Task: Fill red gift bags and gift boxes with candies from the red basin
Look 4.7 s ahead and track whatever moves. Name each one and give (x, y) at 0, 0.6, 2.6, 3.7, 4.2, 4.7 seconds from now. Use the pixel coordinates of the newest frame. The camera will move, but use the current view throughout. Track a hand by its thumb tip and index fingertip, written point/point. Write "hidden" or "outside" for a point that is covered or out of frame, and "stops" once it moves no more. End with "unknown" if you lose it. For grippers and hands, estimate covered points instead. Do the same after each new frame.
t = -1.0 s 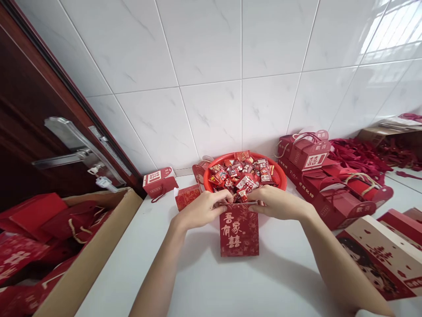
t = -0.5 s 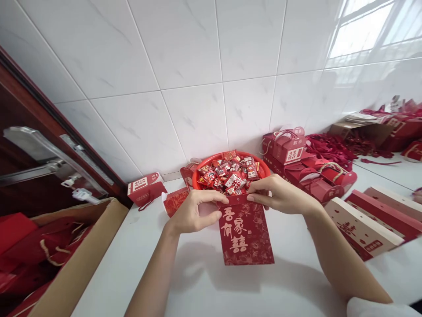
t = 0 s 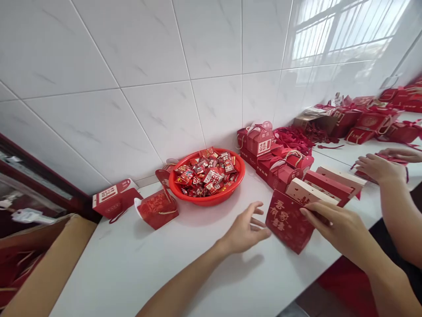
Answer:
large red floral gift bag with gold characters: (289, 221) (313, 202) (308, 189) stops
left hand: (273, 234)/(264, 205) (317, 231)/(292, 205) unknown
right hand: (305, 210)/(304, 215) (321, 215)/(340, 199) (268, 201)/(270, 202) (260, 205)/(263, 208) stops

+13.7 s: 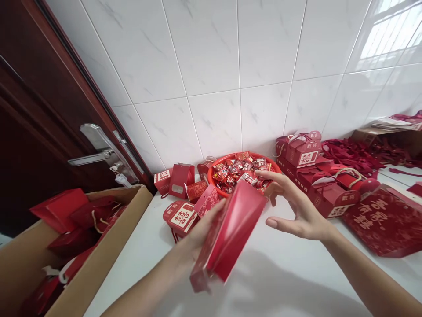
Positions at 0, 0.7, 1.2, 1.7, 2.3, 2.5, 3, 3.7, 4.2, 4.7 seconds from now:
red floral gift bag with white-lined flap: (229, 234) (255, 223) (242, 211) stops
left hand: (228, 196)/(242, 226) (233, 206)/(229, 198) (235, 199)/(233, 209) (223, 192)/(232, 201) (208, 188)/(214, 192) (217, 179)/(223, 183) (241, 181)/(241, 178) (242, 178)/(238, 179) (245, 175)/(247, 173) (250, 175)/(245, 166)
right hand: (265, 219)/(258, 176) (259, 203)/(258, 211) (252, 200)/(261, 213) (255, 176)/(256, 182) (249, 196)/(238, 184) (248, 193)/(242, 189) (248, 175)/(252, 172) (250, 166)/(252, 165) (253, 161)/(253, 164) (250, 171)/(248, 168)

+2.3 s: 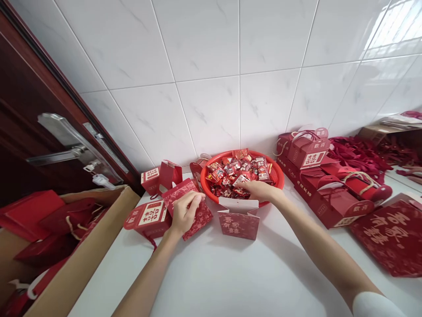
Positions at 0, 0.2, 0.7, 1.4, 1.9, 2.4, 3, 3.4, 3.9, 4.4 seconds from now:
handful of red-wrapped candies: hidden hidden (257, 170) (253, 169) (255, 170) (252, 170) (251, 170) (248, 171) (249, 172) (257, 170)
left hand: (200, 195)/(207, 199) (211, 185)/(217, 189) (238, 185)/(238, 181) (239, 182)/(235, 182) (244, 179)/(245, 175) (249, 177)/(243, 167) (235, 172)/(240, 168) (237, 173)/(242, 170) (241, 174)/(241, 168) (247, 180)/(247, 171)
right hand: (247, 201)/(234, 186) (246, 197)/(239, 192) (247, 178)/(251, 174) (249, 169)/(252, 167) (252, 163)/(253, 166) (250, 174)/(247, 170) (249, 171)/(249, 166) (248, 173)/(248, 168) (245, 178)/(242, 166) (253, 166)/(255, 166)

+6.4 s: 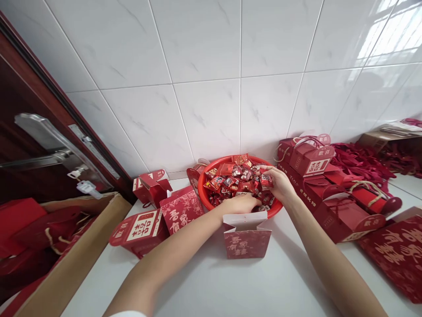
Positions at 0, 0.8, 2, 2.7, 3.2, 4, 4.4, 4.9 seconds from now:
handful of red-wrapped candies: (266, 180) (266, 179) (266, 178) (274, 171) (269, 175) (263, 179) (272, 176) (271, 174)
right hand: (263, 174)/(261, 168) (262, 172)/(263, 167) (260, 169)/(262, 168) (274, 160)/(276, 161) (266, 164)/(266, 164) (254, 176)/(256, 174) (267, 164)/(271, 163) (269, 163)/(274, 162)

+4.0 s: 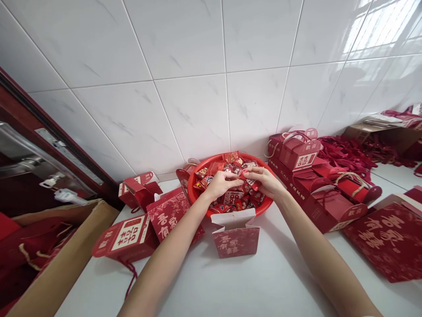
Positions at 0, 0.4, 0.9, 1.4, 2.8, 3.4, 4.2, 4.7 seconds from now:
handful of red-wrapped candies: (253, 177) (261, 173) (261, 171) (264, 170) stops
left hand: (248, 182)/(245, 182) (256, 207)/(265, 203) (254, 206)/(264, 199) (253, 198)/(266, 195) (255, 203)/(252, 188) (247, 183)/(245, 187) (245, 182)/(257, 173) (250, 195)/(259, 195)
right hand: (243, 174)/(245, 172) (256, 161)/(260, 160) (258, 160)/(263, 159) stops

